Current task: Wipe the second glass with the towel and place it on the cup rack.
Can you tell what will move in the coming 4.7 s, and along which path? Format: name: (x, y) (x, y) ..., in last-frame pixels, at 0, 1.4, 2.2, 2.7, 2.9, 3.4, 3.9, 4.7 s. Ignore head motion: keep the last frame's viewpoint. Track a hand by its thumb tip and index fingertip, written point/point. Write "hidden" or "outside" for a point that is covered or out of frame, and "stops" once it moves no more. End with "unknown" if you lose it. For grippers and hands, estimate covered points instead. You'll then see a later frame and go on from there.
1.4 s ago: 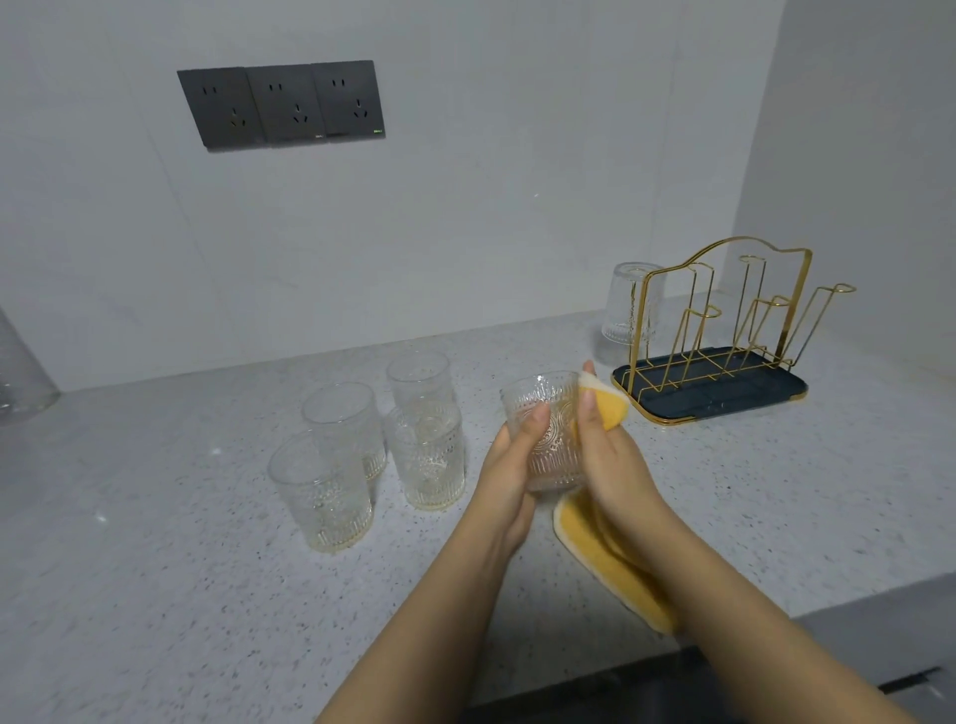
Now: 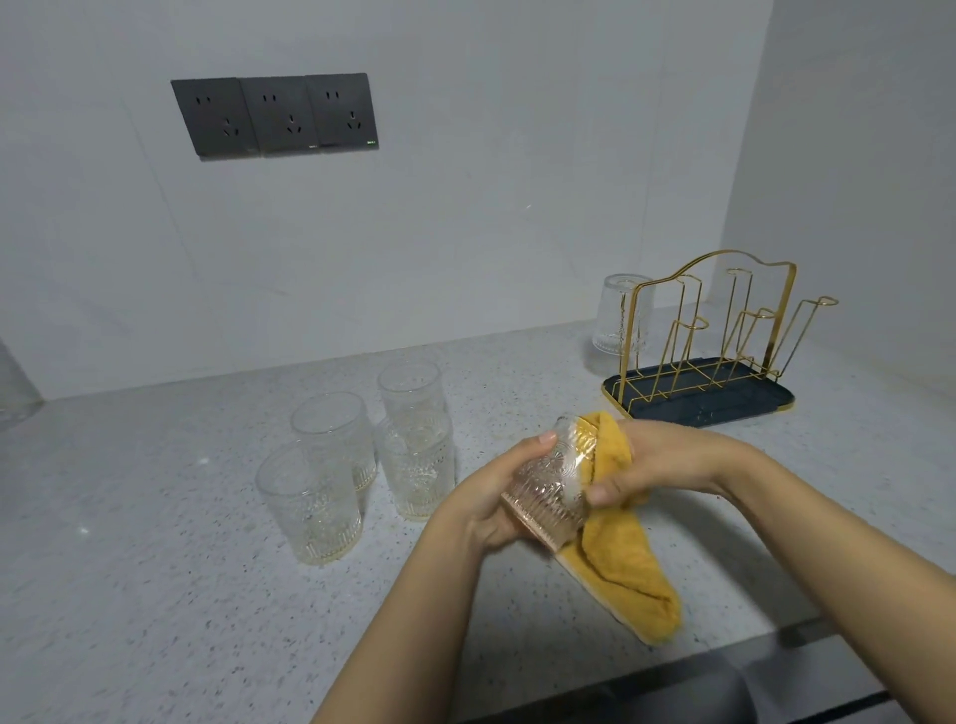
clear textured drinking glass: (556, 487) (563, 451) (570, 464) (582, 454) (576, 461) (569, 469) (573, 456) (578, 457)
yellow towel with white edge: (615, 530) (587, 515) (580, 543) (591, 530) (591, 535) (582, 551) (587, 540) (595, 533)
left hand: (575, 445)/(589, 452) (568, 418)/(556, 420) (548, 416)/(575, 462) (551, 408)/(557, 430) (546, 411)/(576, 465) (534, 417)/(563, 473) (527, 401)/(550, 434) (535, 397)/(568, 443)
right hand: (573, 496)/(554, 473) (563, 449)/(546, 441) (555, 516)/(534, 485) (570, 492)/(548, 467) (573, 496)/(550, 475) (553, 520)/(537, 504) (554, 503)/(535, 485) (571, 494)/(552, 469)

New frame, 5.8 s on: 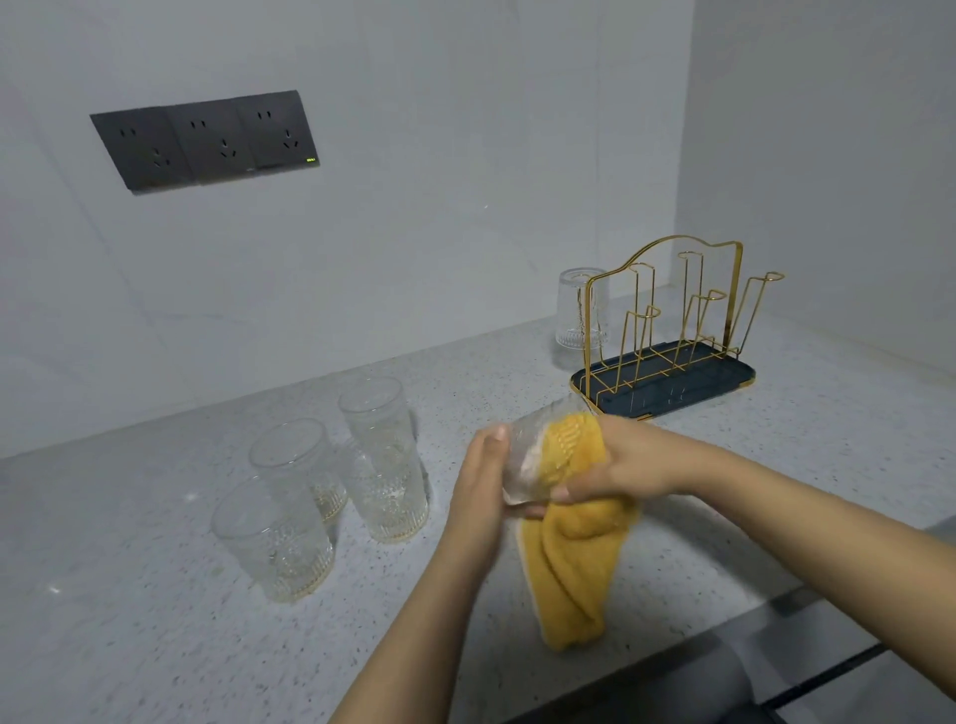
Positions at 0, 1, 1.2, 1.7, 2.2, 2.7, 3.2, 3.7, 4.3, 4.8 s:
clear textured drinking glass: (547, 451) (543, 457) (546, 504) (497, 438) (472, 441) (481, 441) (532, 470) (543, 471) (548, 435) (543, 426)
yellow towel with white edge: (575, 530) (586, 530) (605, 535) (571, 518) (522, 522) (522, 514) (571, 480) (576, 524) (576, 507) (575, 499)
left hand: (508, 420)/(533, 430) (518, 421)/(557, 454) (552, 478)/(576, 473) (506, 410)/(519, 400) (477, 409)/(514, 415) (488, 414)/(529, 419) (556, 463)/(518, 431) (526, 425)/(573, 446) (532, 422)/(543, 426) (567, 446)/(525, 419)
right hand: (548, 494)/(538, 471) (566, 507)/(558, 477) (585, 522)/(567, 496) (566, 398)/(529, 395) (530, 412)/(508, 398) (542, 392)/(533, 362) (600, 337)/(549, 386) (565, 362)/(572, 423) (584, 342)/(574, 401) (597, 335)/(582, 396)

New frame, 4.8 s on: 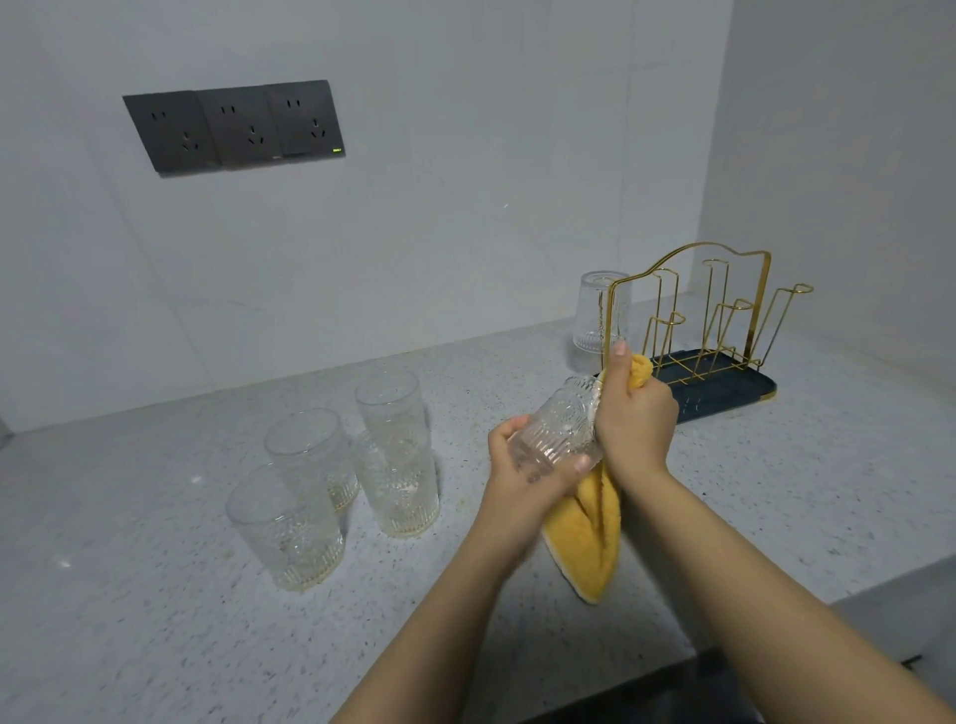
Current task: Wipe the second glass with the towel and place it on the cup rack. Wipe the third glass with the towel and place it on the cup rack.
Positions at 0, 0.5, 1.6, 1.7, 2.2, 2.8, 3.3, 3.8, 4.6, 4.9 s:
clear textured drinking glass: (562, 428) (559, 431) (563, 440) (559, 439) (556, 436) (559, 428) (639, 320) (683, 335) (670, 352) (670, 352)
yellow towel with white edge: (592, 505) (590, 504) (599, 506) (592, 505) (591, 503) (601, 497) (689, 481) (727, 478) (703, 463) (619, 489)
left hand: (587, 450)/(542, 420) (581, 457)/(539, 423) (552, 436)/(568, 437) (576, 446)/(550, 429) (566, 440)/(543, 428) (556, 433)/(548, 422) (645, 299)/(590, 284) (734, 303)/(666, 265) (687, 343)/(678, 360) (563, 395)/(558, 409)
right hand: (622, 339)/(603, 400) (618, 343)/(602, 402) (607, 348)/(595, 404) (616, 343)/(600, 400) (610, 345)/(599, 402) (624, 352)/(612, 404) (781, 340)/(738, 377) (804, 336)/(765, 382) (765, 348)/(690, 359) (632, 354)/(580, 392)

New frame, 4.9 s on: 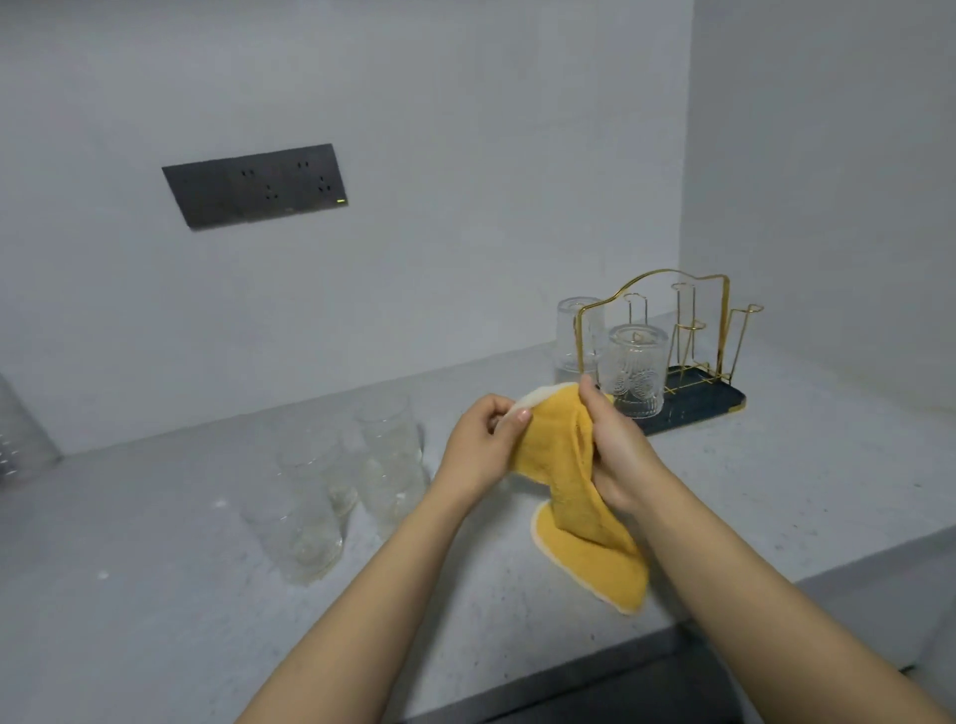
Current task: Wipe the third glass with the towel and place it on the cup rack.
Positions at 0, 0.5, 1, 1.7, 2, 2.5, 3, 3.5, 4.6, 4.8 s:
clear textured drinking glass: (393, 490) (393, 490) (398, 475) (474, 454) (469, 464) (467, 457) (472, 453) (472, 448) (459, 445) (483, 447)
yellow towel with white edge: (575, 490) (501, 509) (473, 515) (505, 520) (502, 530) (497, 533) (499, 530) (500, 525) (487, 522) (506, 525)
left hand: (526, 408)/(522, 420) (446, 432)/(447, 425) (416, 460)/(351, 433) (473, 421)/(464, 422) (468, 421)/(491, 432) (451, 417)/(478, 423) (449, 411)/(476, 419) (472, 420)/(479, 421) (457, 404)/(453, 422) (459, 420)/(474, 427)
right hand: (582, 371)/(543, 405) (495, 410)/(483, 453) (485, 426)/(460, 454) (523, 408)/(490, 408) (484, 421)/(477, 397) (489, 424)/(466, 432) (495, 423)/(474, 433) (500, 420)/(476, 424) (477, 432)/(482, 395) (507, 417)/(490, 425)

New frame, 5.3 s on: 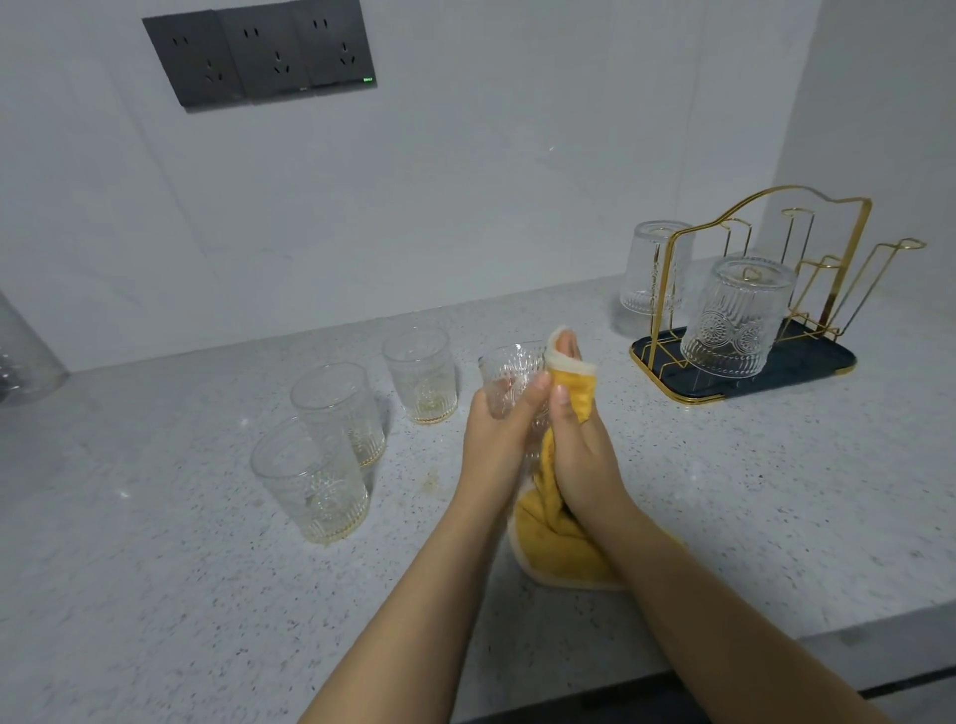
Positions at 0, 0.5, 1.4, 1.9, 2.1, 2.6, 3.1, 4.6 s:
clear textured drinking glass: (518, 400) (522, 398) (525, 392) (535, 428) (533, 457) (543, 435) (548, 398) (575, 411)
yellow towel with white edge: (553, 493) (553, 491) (553, 491) (577, 503) (591, 515) (594, 519) (596, 509) (613, 500)
left hand: (546, 358)/(534, 379) (552, 363)/(530, 369) (523, 367)/(523, 366) (558, 392)/(565, 402) (567, 420)/(572, 432) (540, 376)/(567, 399) (532, 370)/(525, 366) (557, 383)/(555, 372)
right hand: (558, 376)/(557, 336) (564, 372)/(555, 342) (560, 375)/(559, 338) (582, 349)/(567, 413) (555, 449)/(555, 455) (558, 426)/(560, 429) (558, 388)/(577, 402) (582, 414)/(551, 406)

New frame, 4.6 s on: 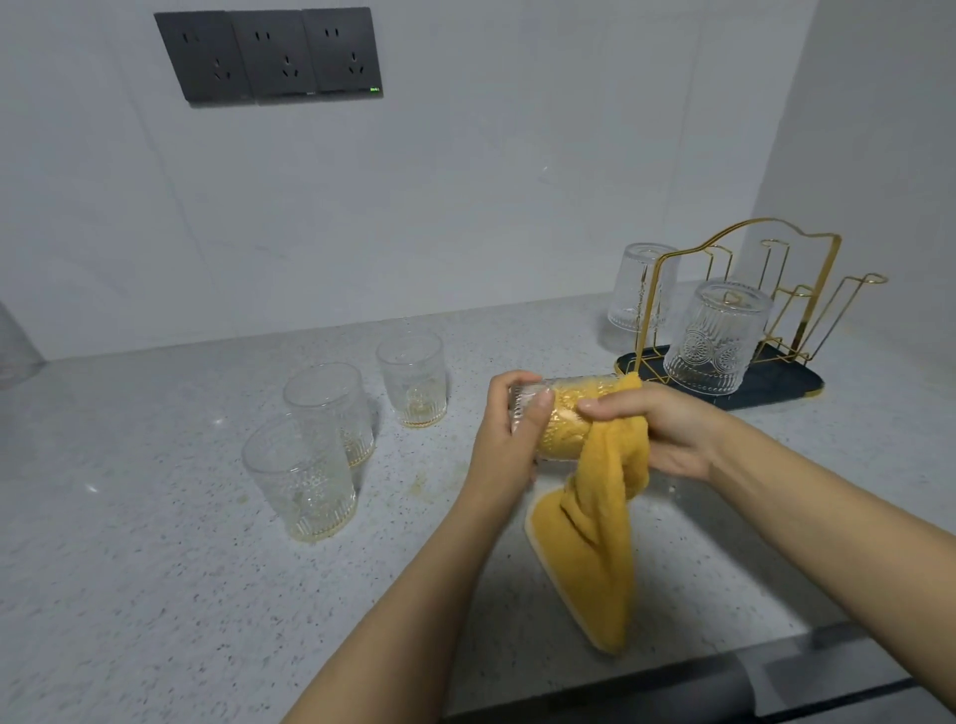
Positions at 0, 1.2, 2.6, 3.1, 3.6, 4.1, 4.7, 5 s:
clear textured drinking glass: (565, 418) (594, 418) (584, 469) (519, 402) (513, 406) (533, 412) (562, 433) (559, 412)
yellow towel with white edge: (597, 505) (614, 494) (643, 508) (601, 473) (561, 471) (581, 466) (594, 501) (587, 492)
left hand: (548, 391)/(546, 381) (556, 391)/(559, 391) (618, 464)/(607, 445) (518, 370)/(549, 378) (514, 374)/(551, 392) (557, 378)/(546, 383) (551, 378)/(594, 416) (571, 401)/(561, 405)
right hand: (572, 421)/(541, 413) (592, 443)/(572, 420) (615, 486)/(601, 470) (589, 364)/(567, 389) (580, 372)/(531, 389) (623, 329)/(575, 332) (600, 332)/(606, 396) (611, 327)/(607, 391)

